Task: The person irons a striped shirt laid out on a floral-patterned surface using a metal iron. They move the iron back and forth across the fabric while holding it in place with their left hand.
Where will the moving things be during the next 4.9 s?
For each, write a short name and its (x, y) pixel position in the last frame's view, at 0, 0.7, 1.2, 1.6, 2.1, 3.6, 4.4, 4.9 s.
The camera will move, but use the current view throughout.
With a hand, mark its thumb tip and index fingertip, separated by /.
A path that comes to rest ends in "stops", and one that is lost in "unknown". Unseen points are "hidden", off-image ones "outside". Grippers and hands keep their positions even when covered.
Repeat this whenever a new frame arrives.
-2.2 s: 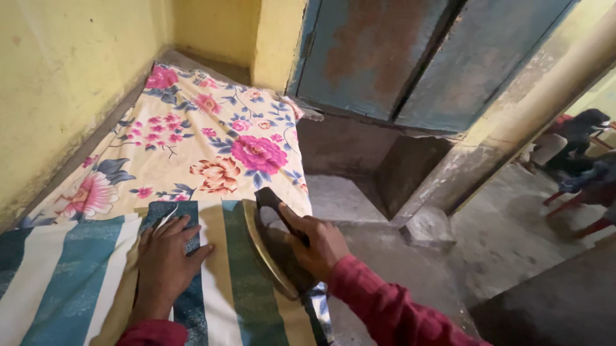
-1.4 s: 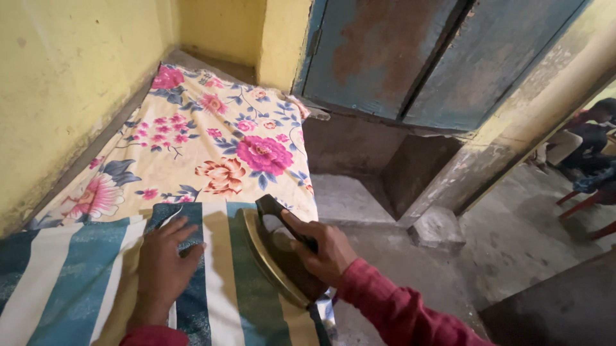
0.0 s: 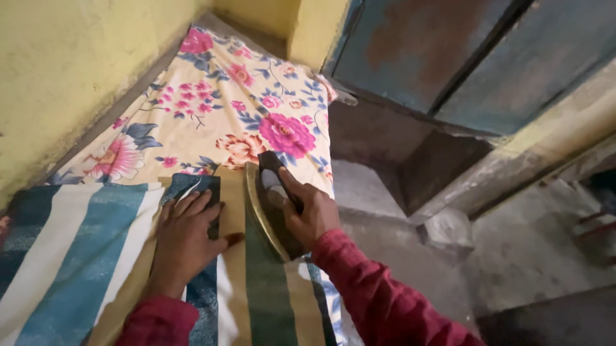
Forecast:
metal iron with black handle: (275, 208) (274, 227) (280, 233) (276, 235) (277, 229) (258, 223) (254, 222) (256, 238)
left hand: (235, 239)/(220, 203) (225, 233)/(230, 211) (237, 222)/(228, 201) (238, 219)/(230, 202) (238, 219)/(232, 203) (221, 229)/(230, 202) (226, 228)/(228, 197) (221, 215)/(225, 200)
right hand: (290, 203)/(284, 169) (294, 230)/(287, 194) (294, 234)/(290, 199) (295, 236)/(289, 199) (289, 226)/(285, 189) (273, 221)/(264, 184) (262, 217)/(260, 182) (267, 237)/(261, 198)

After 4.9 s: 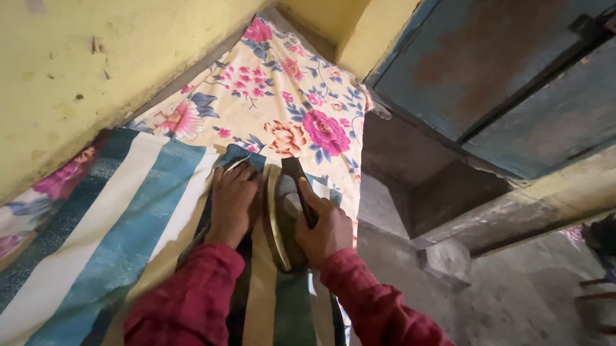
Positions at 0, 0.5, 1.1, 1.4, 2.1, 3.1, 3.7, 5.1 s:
metal iron with black handle: (290, 213) (292, 205) (282, 191) (285, 204) (276, 198) (268, 215) (267, 210) (279, 208)
left hand: (254, 188)/(260, 176) (258, 191)/(260, 173) (256, 189)/(259, 163) (258, 196)/(260, 169) (254, 191)/(255, 166) (247, 185)/(250, 162) (243, 187)/(252, 165) (262, 235)/(262, 205)
right hand: (300, 215)/(302, 179) (292, 197)/(304, 169) (285, 186)/(294, 156) (284, 195)/(297, 167) (275, 189)/(288, 161) (274, 212)/(276, 175) (264, 202)/(276, 174) (277, 201)/(285, 170)

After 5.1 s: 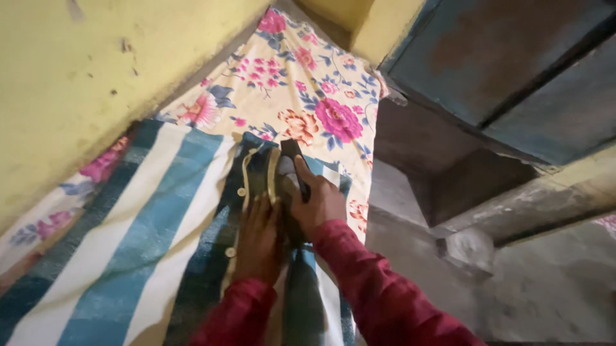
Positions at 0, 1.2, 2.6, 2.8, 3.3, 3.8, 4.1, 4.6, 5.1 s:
metal iron with black handle: (293, 190) (310, 211) (308, 191) (312, 195) (327, 207) (342, 215) (344, 215) (346, 215) (327, 210)
left hand: (278, 218)/(278, 190) (279, 280)/(262, 219) (315, 277)/(316, 276) (316, 290)/(314, 291) (347, 314)/(333, 304) (346, 318)/(349, 308) (341, 314)/(345, 304) (297, 250)/(303, 234) (311, 251)/(266, 207)
right hand: (290, 184)/(297, 155) (318, 207)/(319, 176) (306, 181)/(316, 150) (310, 187)/(321, 156) (324, 201)/(334, 167) (342, 209)/(357, 177) (344, 209)/(360, 182) (345, 206)/(363, 179) (333, 204)/(340, 172)

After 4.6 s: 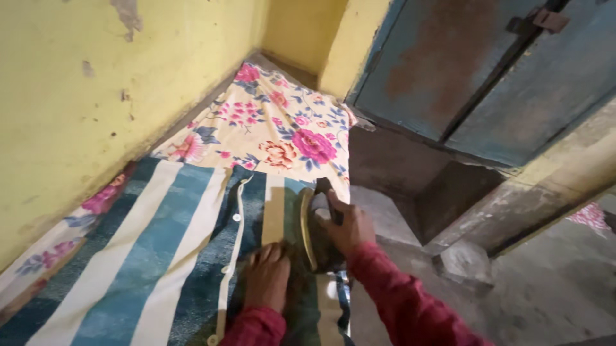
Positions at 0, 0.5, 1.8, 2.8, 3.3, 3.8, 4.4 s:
metal iron with black handle: (321, 227) (304, 225) (277, 226) (298, 243) (296, 231) (300, 237) (300, 228)
left hand: (284, 269)/(288, 253) (294, 264)/(247, 231) (271, 263)/(248, 238) (274, 265)/(250, 237) (275, 270)/(259, 237) (277, 270)/(253, 237) (286, 269)/(259, 240)
right hand: (319, 218)/(332, 192) (308, 218)/(310, 189) (281, 218)/(279, 188) (305, 237)/(302, 211) (298, 223)/(295, 199) (307, 229)/(305, 204) (300, 217)/(298, 193)

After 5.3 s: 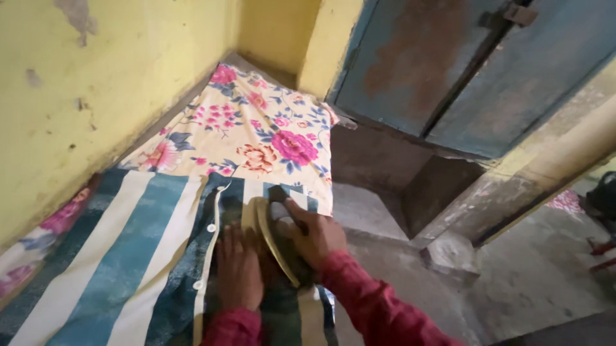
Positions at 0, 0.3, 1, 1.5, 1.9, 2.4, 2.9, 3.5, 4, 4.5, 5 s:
metal iron with black handle: (284, 237) (285, 231) (296, 220) (284, 210) (288, 204) (285, 209) (276, 209) (269, 218) (267, 228) (265, 219) (264, 214)
left hand: (261, 256)/(252, 227) (260, 258)/(257, 227) (275, 274)/(267, 228) (311, 299)/(272, 232) (301, 279)/(292, 242) (268, 260)/(272, 237) (292, 284)/(255, 224) (291, 285)/(252, 226) (273, 267)/(246, 220) (273, 271)/(245, 223) (285, 278)/(243, 221)
right hand: (285, 226)/(288, 200) (285, 219)/(293, 193) (300, 212)/(300, 188) (284, 203)/(284, 177) (291, 196)/(294, 171) (279, 202)/(283, 176) (272, 201)/(275, 176) (265, 210)/(270, 183) (266, 219)/(269, 192) (272, 214)/(272, 183) (261, 206)/(272, 179)

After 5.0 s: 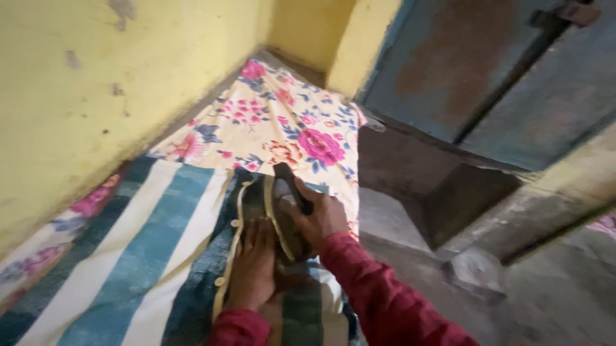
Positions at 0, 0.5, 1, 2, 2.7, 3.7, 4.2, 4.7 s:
metal iron with black handle: (288, 213) (293, 228) (292, 229) (303, 231) (315, 225) (304, 226) (298, 227) (294, 217)
left hand: (304, 280)/(265, 218) (283, 254)/(269, 216) (271, 256)/(267, 216) (282, 266)/(277, 225) (295, 278)/(276, 223) (311, 284)/(277, 220) (310, 282)/(278, 221) (308, 271)/(273, 218)
right hand: (285, 205)/(298, 178) (290, 221)/(304, 192) (290, 220)/(305, 192) (310, 227)/(317, 196) (322, 218)/(330, 192) (308, 222)/(315, 190) (305, 225)/(308, 193) (305, 203)/(304, 179)

